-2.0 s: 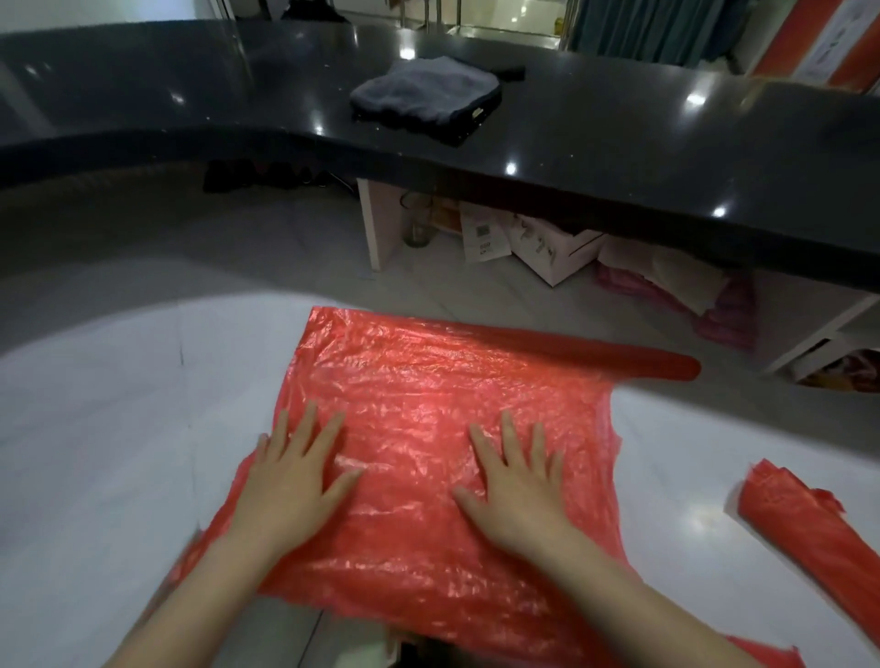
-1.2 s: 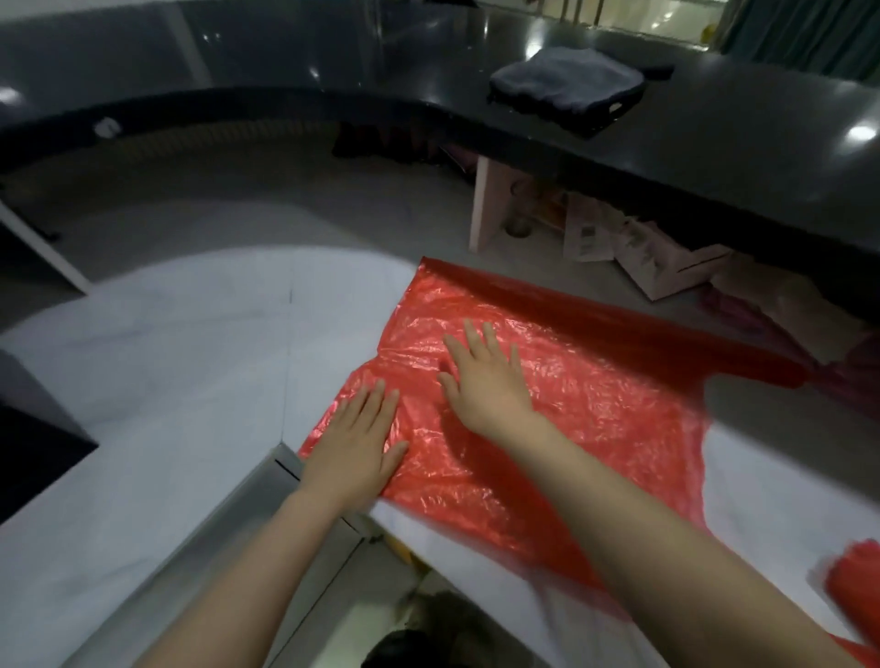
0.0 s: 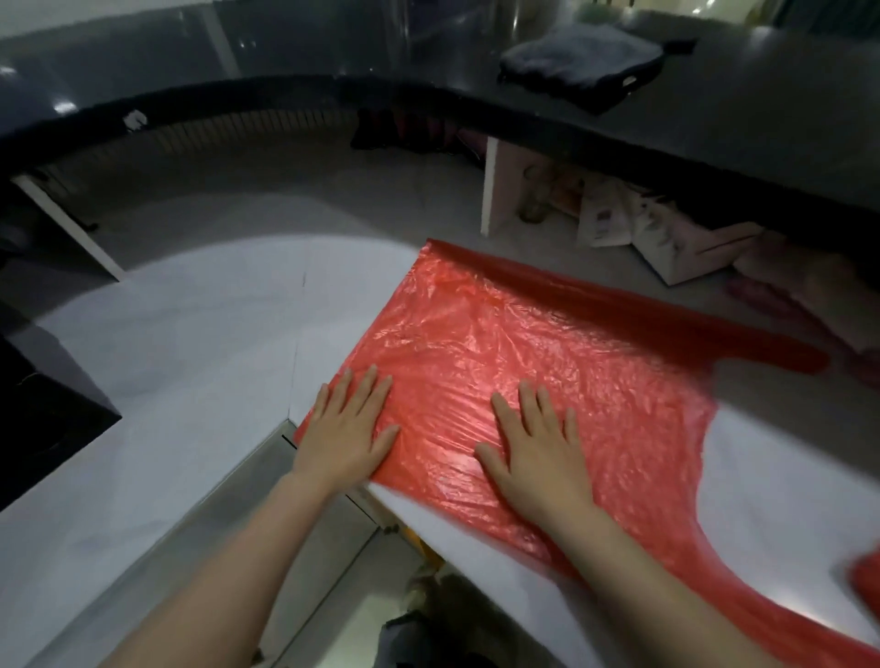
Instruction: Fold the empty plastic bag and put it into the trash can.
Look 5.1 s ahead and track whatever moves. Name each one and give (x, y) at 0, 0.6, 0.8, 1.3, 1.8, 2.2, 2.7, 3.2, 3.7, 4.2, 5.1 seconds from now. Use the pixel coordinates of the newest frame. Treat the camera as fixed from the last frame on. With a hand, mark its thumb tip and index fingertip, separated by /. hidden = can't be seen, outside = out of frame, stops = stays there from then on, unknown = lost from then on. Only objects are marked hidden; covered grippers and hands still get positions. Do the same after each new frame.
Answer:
red plastic bag: (529, 393) (511, 410) (496, 413) (472, 429) (492, 442) (500, 457) (462, 449) (456, 403) (517, 371) (519, 366) (526, 368)
left hand: (396, 423)/(384, 368) (400, 418)/(388, 368) (392, 418)/(384, 368) (358, 399)/(363, 346) (317, 487)/(353, 420) (304, 443)/(319, 430) (325, 348)/(332, 353) (318, 310)/(335, 311) (357, 267)/(378, 290) (390, 292)/(374, 324) (437, 353)/(446, 310)
right hand: (479, 439)/(497, 385) (505, 493)/(533, 432) (488, 528)/(532, 468) (585, 641)/(679, 604) (526, 660)/(556, 571) (561, 662)/(565, 620) (613, 622)/(651, 645) (593, 536)/(649, 501) (649, 445)/(668, 490) (691, 442)/(685, 456) (664, 411)/(711, 404)

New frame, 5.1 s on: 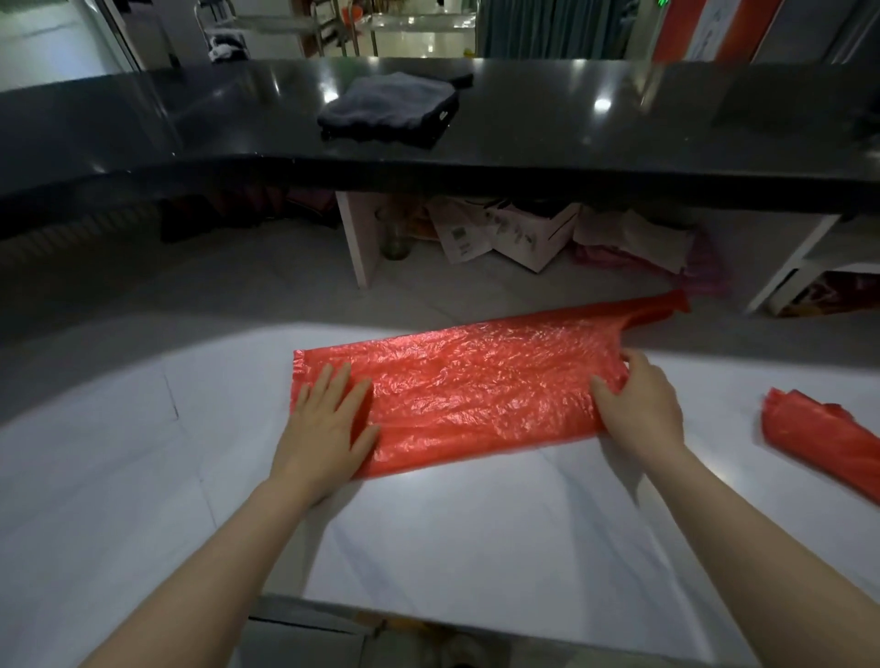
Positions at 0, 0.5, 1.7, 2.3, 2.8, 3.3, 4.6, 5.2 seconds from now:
red plastic bag: (467, 393) (466, 392) (466, 454) (596, 481) (698, 522) (739, 505) (667, 507) (684, 514)
left hand: (378, 420)/(365, 372) (380, 422)/(365, 370) (371, 523)/(357, 478) (443, 599)/(473, 524) outside/(612, 616) (663, 634)/(683, 605) outside/(705, 579) outside/(653, 623)
right hand: (592, 374)/(619, 352) (514, 397)/(514, 354) (508, 536)/(498, 498) (683, 568)/(664, 510) outside/(788, 649) (879, 639)/(877, 664) (788, 555)/(787, 548) (810, 659)/(784, 609)

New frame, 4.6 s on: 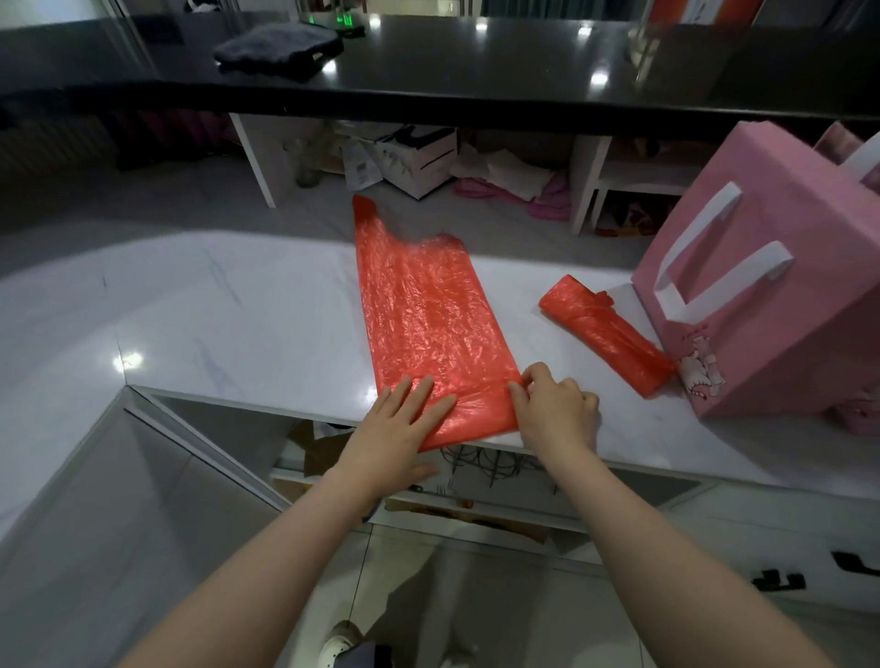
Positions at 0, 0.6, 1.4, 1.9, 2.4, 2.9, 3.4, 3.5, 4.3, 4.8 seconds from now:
red plastic bag: (437, 344) (441, 344) (442, 341) (445, 347) (448, 343) (449, 349) (456, 365) (456, 367) (454, 369) (453, 378)
left hand: (443, 461)/(451, 389) (397, 447)/(406, 411) (393, 406)/(372, 364) (415, 457)/(419, 406) (393, 403)/(391, 389) (393, 401)/(394, 359) (423, 438)/(398, 390) (420, 457)/(395, 396) (398, 404)/(397, 369) (396, 411)/(394, 395)
right hand: (516, 377)/(530, 381) (514, 440)/(503, 410) (515, 381)/(524, 368) (507, 457)/(494, 395) (514, 404)/(521, 409) (507, 396)/(531, 362) (503, 455)/(510, 399) (520, 438)/(516, 415) (493, 445)/(503, 385) (521, 403)/(528, 409)

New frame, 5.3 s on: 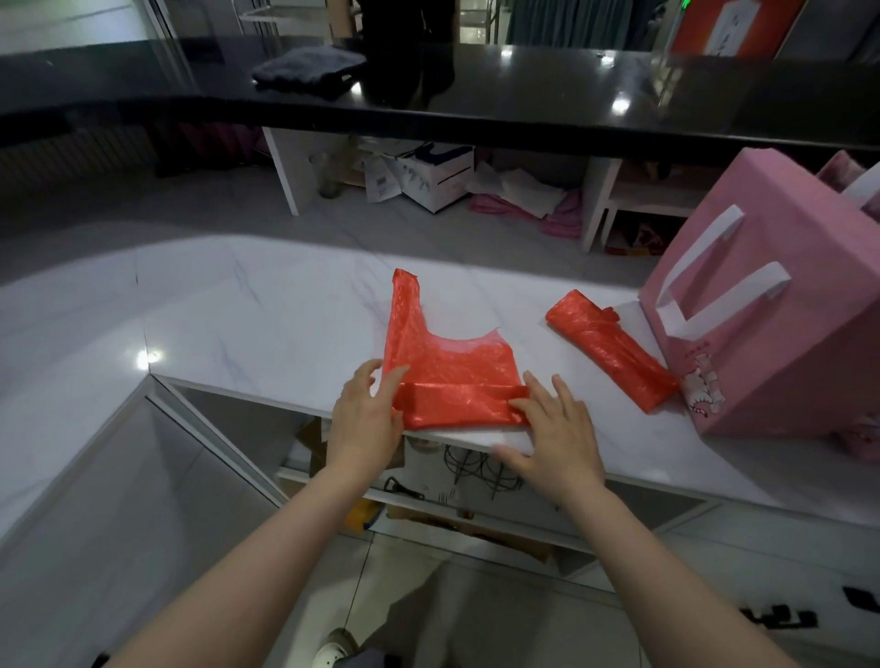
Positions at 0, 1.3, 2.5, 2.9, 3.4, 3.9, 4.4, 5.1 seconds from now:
red plastic bag: (457, 386) (460, 406) (454, 416) (460, 405) (475, 407) (464, 408) (505, 377) (606, 341)
left hand: (395, 407)/(401, 365) (414, 420)/(409, 387) (411, 438)/(400, 383) (415, 390)/(389, 404) (443, 408)/(442, 370) (434, 441)/(451, 370) (456, 372)/(478, 356) (584, 355)/(612, 316)
right hand: (488, 445)/(505, 403) (498, 437)/(511, 389) (504, 433)/(510, 419) (511, 403)/(531, 413) (518, 401)/(525, 367) (478, 446)/(487, 389) (555, 416)/(536, 376) (605, 381)/(625, 343)

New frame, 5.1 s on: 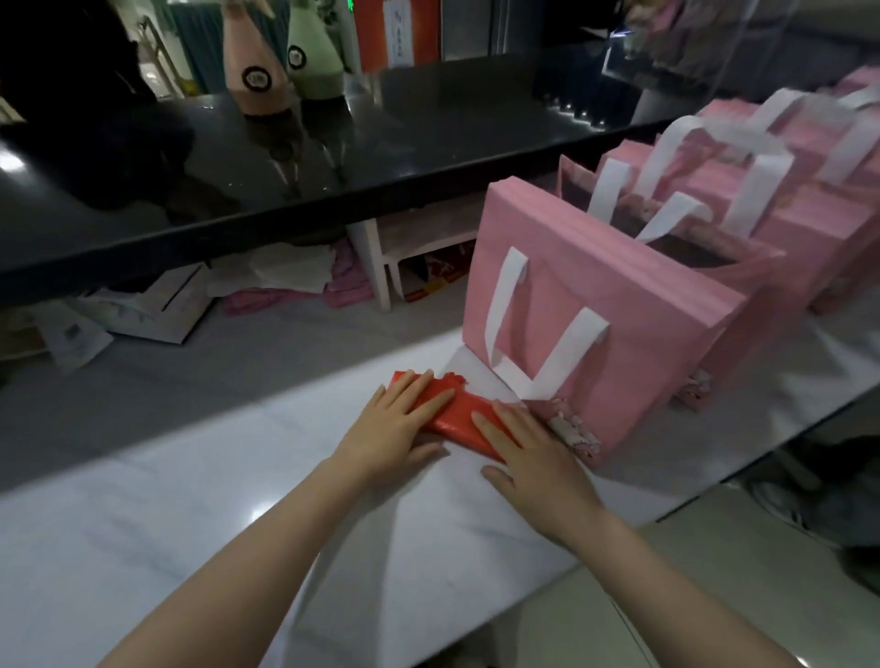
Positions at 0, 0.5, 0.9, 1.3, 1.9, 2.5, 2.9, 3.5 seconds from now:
red plastic bag: (461, 417) (441, 500) outside outside outside outside outside outside
folded red plastic bag: (448, 386) (432, 450) (459, 614) outside outside outside outside outside
left hand: (448, 444)/(451, 384) (410, 514)/(426, 470) outside outside outside outside outside outside
right hand: (483, 464)/(479, 409) (473, 535)/(458, 484) outside outside outside outside outside outside

